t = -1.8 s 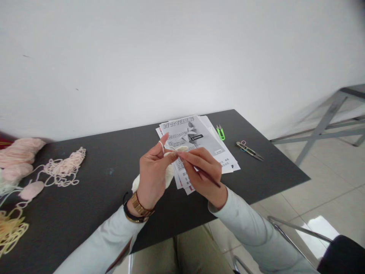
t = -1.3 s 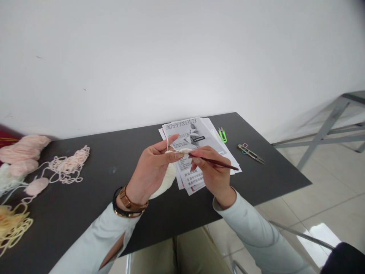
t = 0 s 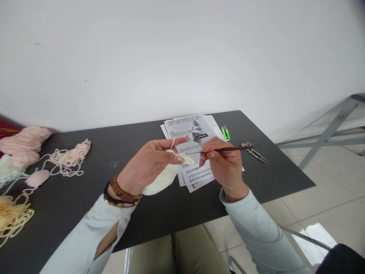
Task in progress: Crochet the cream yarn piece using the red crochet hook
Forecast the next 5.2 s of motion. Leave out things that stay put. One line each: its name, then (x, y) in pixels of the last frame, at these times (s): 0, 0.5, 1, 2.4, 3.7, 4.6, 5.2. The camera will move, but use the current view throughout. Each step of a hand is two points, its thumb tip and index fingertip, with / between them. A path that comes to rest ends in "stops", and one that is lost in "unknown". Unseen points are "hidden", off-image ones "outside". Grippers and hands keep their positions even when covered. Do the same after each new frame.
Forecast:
red crochet hook: (222, 150) (213, 144) (209, 145) (209, 146) (216, 159) (219, 152) (221, 152)
cream crochet piece: (184, 158) (186, 158) (185, 152) (186, 150) (181, 152) (177, 154) (179, 158)
left hand: (186, 158)/(191, 141) (190, 160)/(191, 141) (191, 153)/(192, 141) (190, 151)/(180, 132) (186, 152)/(186, 134) (184, 155)/(186, 134) (182, 164)/(190, 143)
right hand: (209, 152)/(207, 151) (207, 143)/(202, 145) (203, 142)/(194, 142) (205, 143)/(203, 141) (203, 157)/(205, 155) (213, 151)/(215, 149) (217, 151)/(216, 150)

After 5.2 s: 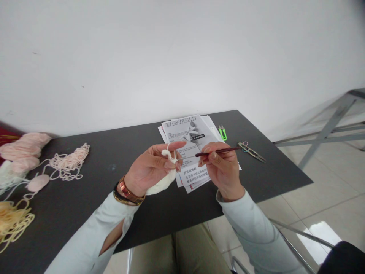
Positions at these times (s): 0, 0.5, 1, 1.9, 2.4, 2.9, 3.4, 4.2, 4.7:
red crochet hook: (214, 152) (203, 146) (197, 149) (196, 120) (202, 108) (201, 131) (196, 140) (196, 133) (193, 133)
cream crochet piece: (172, 159) (177, 151) (178, 153) (177, 138) (174, 128) (174, 143) (174, 152) (174, 144) (173, 143)
left hand: (175, 165)/(183, 144) (186, 154)/(183, 137) (190, 152)/(187, 140) (169, 146)/(165, 157) (142, 100)/(127, 129) (180, 141)/(175, 117) (176, 149)/(179, 130) (174, 145)/(167, 120) (175, 143)/(162, 116)
right hand: (209, 152)/(209, 151) (199, 144)/(197, 142) (187, 150)/(187, 146) (185, 127)/(186, 125) (186, 113)/(188, 112) (181, 136)/(184, 133) (174, 147)/(179, 144) (187, 131)/(185, 132) (184, 132)/(184, 131)

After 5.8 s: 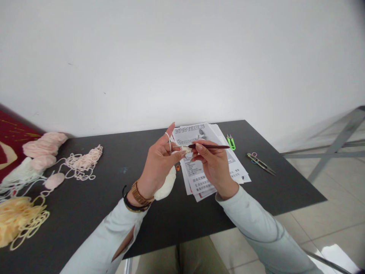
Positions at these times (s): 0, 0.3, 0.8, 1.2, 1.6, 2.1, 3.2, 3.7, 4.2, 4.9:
red crochet hook: (206, 147) (202, 168) (207, 143) (209, 141) (211, 142) (215, 141) (206, 176) (203, 172) (209, 167) (205, 175)
cream crochet piece: (184, 151) (183, 149) (189, 153) (192, 161) (194, 163) (195, 167) (184, 156) (182, 149) stops
left hand: (189, 153)/(173, 124) (188, 152)/(175, 131) (190, 155)/(184, 134) (194, 163)/(188, 140) (194, 165)/(191, 142) (197, 167)/(195, 145) (191, 158)/(182, 140) (185, 149)/(168, 128) (186, 150)/(178, 128) (185, 150)/(180, 151)
right hand: (197, 145)/(195, 142) (193, 162)/(186, 157) (205, 142)/(198, 142) (206, 140)/(201, 144) (209, 138)/(204, 145) (212, 139)/(207, 147) (192, 167)/(187, 171) (194, 166)/(185, 160) (199, 166)/(190, 161) (197, 169)/(186, 162)

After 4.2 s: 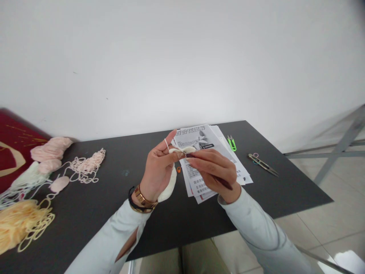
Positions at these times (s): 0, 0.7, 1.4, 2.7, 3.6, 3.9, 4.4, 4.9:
red crochet hook: (208, 169) (203, 176) (227, 154) (203, 149) (206, 149) (205, 149) (208, 162) (210, 158)
cream crochet piece: (183, 151) (182, 151) (187, 160) (180, 154) (182, 153) (183, 154) (181, 152) (180, 152)
left hand: (184, 152)/(177, 131) (184, 152)/(179, 153) (190, 163)/(188, 138) (186, 153)/(185, 141) (184, 152)/(174, 133) (184, 153)/(177, 135) (185, 152)/(174, 134) (183, 151)/(179, 134)
right hand: (198, 168)/(188, 163) (195, 171)/(184, 164) (211, 154)/(207, 155) (199, 145)/(198, 146) (201, 145)/(201, 145) (201, 145)/(200, 145) (195, 157)/(195, 153) (199, 157)/(199, 153)

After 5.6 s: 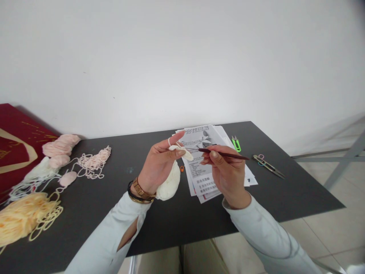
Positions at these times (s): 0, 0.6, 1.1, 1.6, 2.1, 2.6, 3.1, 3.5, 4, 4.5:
red crochet hook: (221, 154) (221, 150) (209, 147) (208, 151) (209, 151) (209, 148) (214, 149) (207, 172) (205, 170) (214, 159)
cream crochet piece: (182, 152) (183, 161) (191, 153) (195, 168) (194, 166) (195, 159) (190, 154) (191, 153) (187, 152) (186, 156)
left hand: (185, 151)/(183, 133) (185, 162)/(186, 144) (193, 154)/(193, 144) (183, 175)/(177, 178) (183, 154)/(191, 166) (192, 160)/(196, 143) (194, 153)/(175, 128) (189, 153)/(181, 130) (190, 153)/(174, 128) (184, 156)/(182, 124)
right hand: (211, 152)/(212, 148) (217, 147)/(212, 147) (207, 144)/(203, 144) (203, 148)/(201, 152) (203, 148)/(201, 153) (203, 145)/(201, 149) (205, 145)/(202, 145) (201, 168)/(190, 162) (199, 164)/(191, 157) (204, 157)/(202, 156)

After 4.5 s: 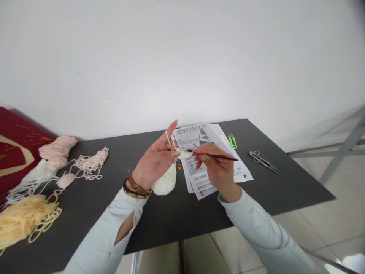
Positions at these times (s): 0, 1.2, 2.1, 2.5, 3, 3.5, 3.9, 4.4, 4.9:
red crochet hook: (209, 155) (215, 150) (204, 147) (208, 147) (207, 148) (209, 146) (209, 145) (209, 150) (213, 142)
cream crochet piece: (182, 154) (179, 172) (189, 154) (191, 155) (190, 156) (190, 154) (188, 154) (188, 153) (192, 160)
left hand: (179, 154)/(178, 123) (176, 168)/(189, 139) (194, 153)/(183, 129) (190, 151)/(185, 133) (195, 159)/(188, 131) (192, 155)/(186, 131) (190, 154)/(181, 129) (187, 153)/(186, 135) (192, 159)/(191, 138)
right hand: (199, 155)/(196, 153) (211, 149)/(208, 151) (197, 146)/(194, 144) (196, 148)/(196, 146) (194, 149)/(195, 147) (199, 145)/(197, 142) (199, 144)/(198, 142) (200, 149)/(200, 146) (211, 140)/(205, 144)

